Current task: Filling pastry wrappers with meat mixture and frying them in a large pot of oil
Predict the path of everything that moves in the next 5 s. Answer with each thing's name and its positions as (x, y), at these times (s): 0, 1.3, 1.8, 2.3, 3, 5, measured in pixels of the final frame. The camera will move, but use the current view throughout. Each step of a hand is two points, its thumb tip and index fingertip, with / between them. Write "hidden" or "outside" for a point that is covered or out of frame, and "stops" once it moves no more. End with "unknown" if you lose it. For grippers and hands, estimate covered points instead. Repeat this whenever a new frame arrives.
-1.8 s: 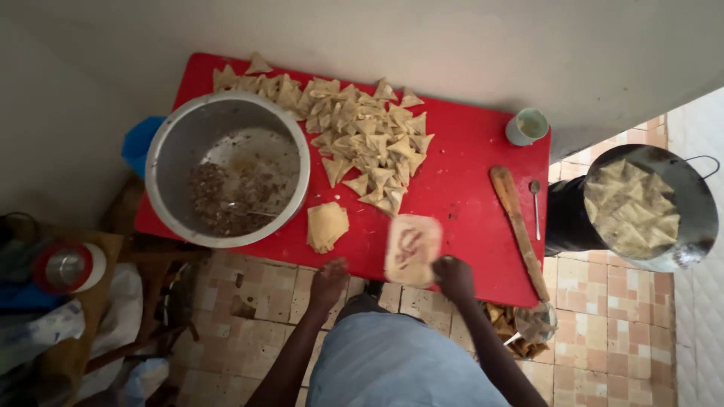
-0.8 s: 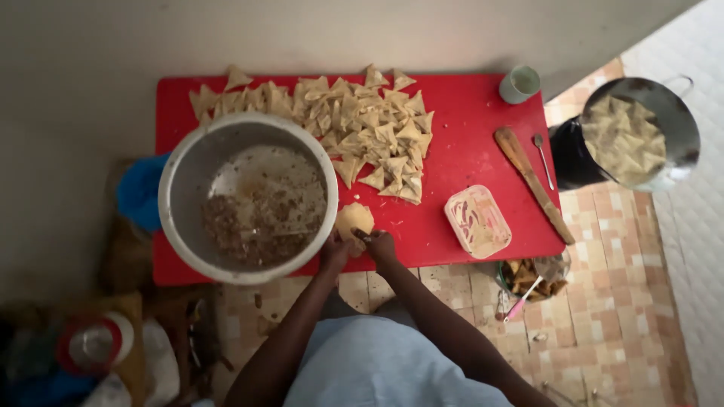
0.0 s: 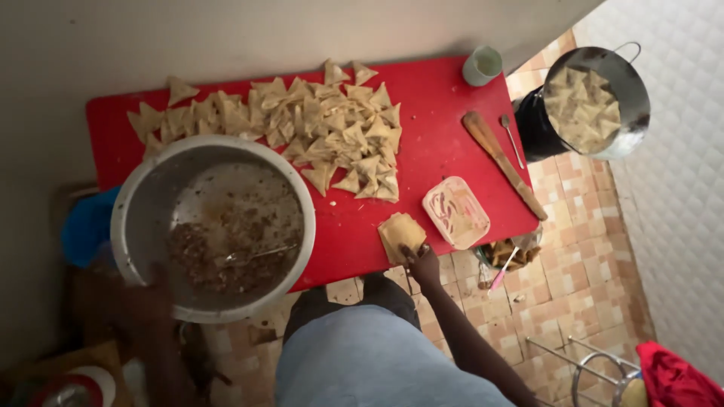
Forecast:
large metal bowl of meat filling: (213, 228) (246, 242) (257, 249) stops
pastry wrapper / samosa: hidden hidden (369, 213) (367, 213) (324, 220) (208, 243)
left hand: (156, 261)/(141, 269) (178, 263)/(138, 270) (362, 239)/(359, 210) (356, 228)/(347, 211) (320, 230)/(315, 231) (222, 255)/(194, 233)
right hand: (401, 245)/(417, 257) (411, 239)/(412, 242) (388, 229)/(391, 223) (366, 222)/(375, 201) (334, 215)/(340, 199) (337, 213)/(341, 209)

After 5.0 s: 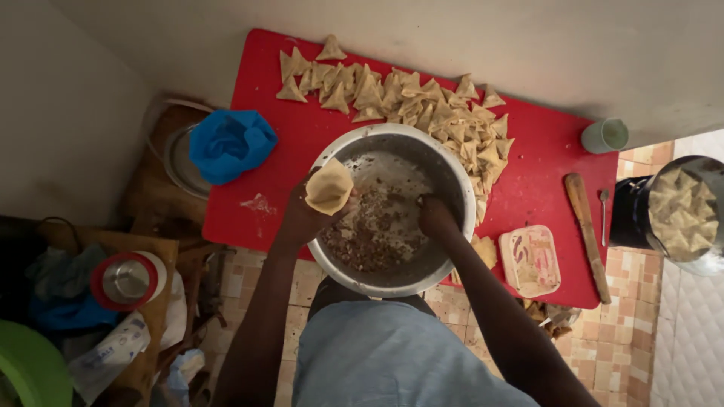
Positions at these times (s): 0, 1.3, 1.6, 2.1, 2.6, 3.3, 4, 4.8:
pastry wrapper / samosa: (329, 188) (386, 208) (394, 204) (407, 180) (428, 185) (454, 214) (453, 190) (460, 222)
left hand: (337, 204)/(321, 174) (386, 229)/(387, 191) (399, 235)/(394, 200) (426, 215)/(411, 196) (440, 216)/(430, 195) (478, 243)/(449, 240) (463, 215)/(443, 220) (480, 247)/(478, 229)
right hand: (416, 211)/(419, 210) (410, 235)/(412, 233) (409, 193)/(418, 173) (447, 220)/(457, 223) (450, 215)/(450, 201) (443, 214)/(463, 172) (471, 235)/(481, 182) (478, 231)/(483, 215)

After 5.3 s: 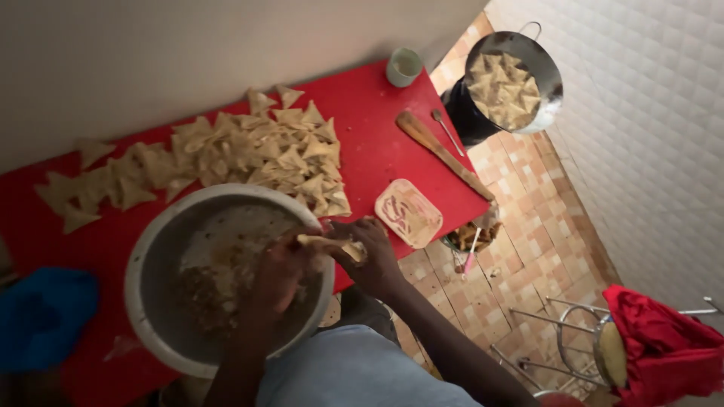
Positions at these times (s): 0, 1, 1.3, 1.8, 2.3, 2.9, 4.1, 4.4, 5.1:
pastry wrapper / samosa: (324, 243) (303, 236) (310, 232) (365, 237) (335, 214) (364, 138) (355, 129) stops
left hand: (320, 244)/(316, 229) (314, 238)/(309, 221) (320, 237)/(311, 224) (358, 249)/(362, 228) (341, 212)/(334, 200) (377, 142)/(365, 144) (325, 238)/(313, 226) (312, 241)/(301, 228) (318, 251)/(316, 226)
right hand: (331, 246)/(333, 227) (407, 234)/(402, 218) (420, 231)/(415, 222) (382, 269)/(377, 230) (350, 248)/(366, 231) (445, 224)/(455, 212) (385, 198)/(377, 192) (374, 262)/(368, 239) (336, 227)/(339, 208)

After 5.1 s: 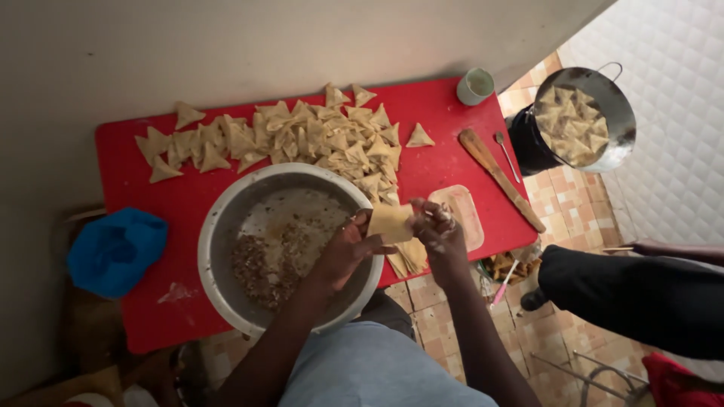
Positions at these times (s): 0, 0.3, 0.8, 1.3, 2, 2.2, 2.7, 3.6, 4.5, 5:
pastry wrapper / samosa: (390, 223) (357, 225) (301, 249) (235, 278) (232, 267) (251, 262) (284, 253) (289, 234) (322, 260) (379, 241)
metal filling spoon: hidden hidden hidden hidden (324, 277) (320, 251) (329, 226) (303, 281) hidden hidden
left hand: (386, 237)/(386, 214) (349, 233)/(342, 218) (306, 258)/(301, 227) (254, 303)/(240, 268) (236, 291)/(235, 253) (246, 287)/(247, 251) (297, 291)/(290, 254) (316, 260)/(304, 252) (351, 274)/(346, 257) (381, 239)/(377, 231)
right hand: (410, 216)/(414, 201) (360, 233)/(362, 220) (302, 219)/(305, 210) (326, 277)/(331, 273) (332, 283)/(329, 267) (339, 266)/(336, 240) (330, 239)/(327, 221) (325, 272)/(312, 233) (333, 259)/(338, 257) (418, 235)/(415, 223)

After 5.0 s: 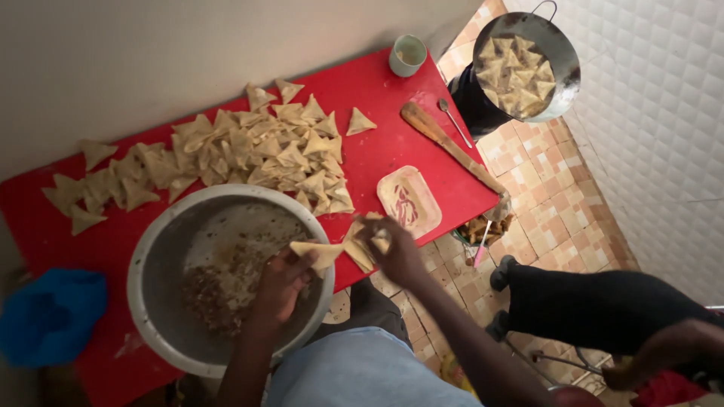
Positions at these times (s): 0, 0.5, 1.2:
pastry wrapper / samosa: (318, 254) (331, 243) (336, 247)
left hand: (319, 253)/(316, 243) (331, 248)/(323, 232) (336, 258)/(332, 234)
right hand: (358, 239)/(353, 227) (397, 223)/(389, 200) (407, 225)/(406, 209)

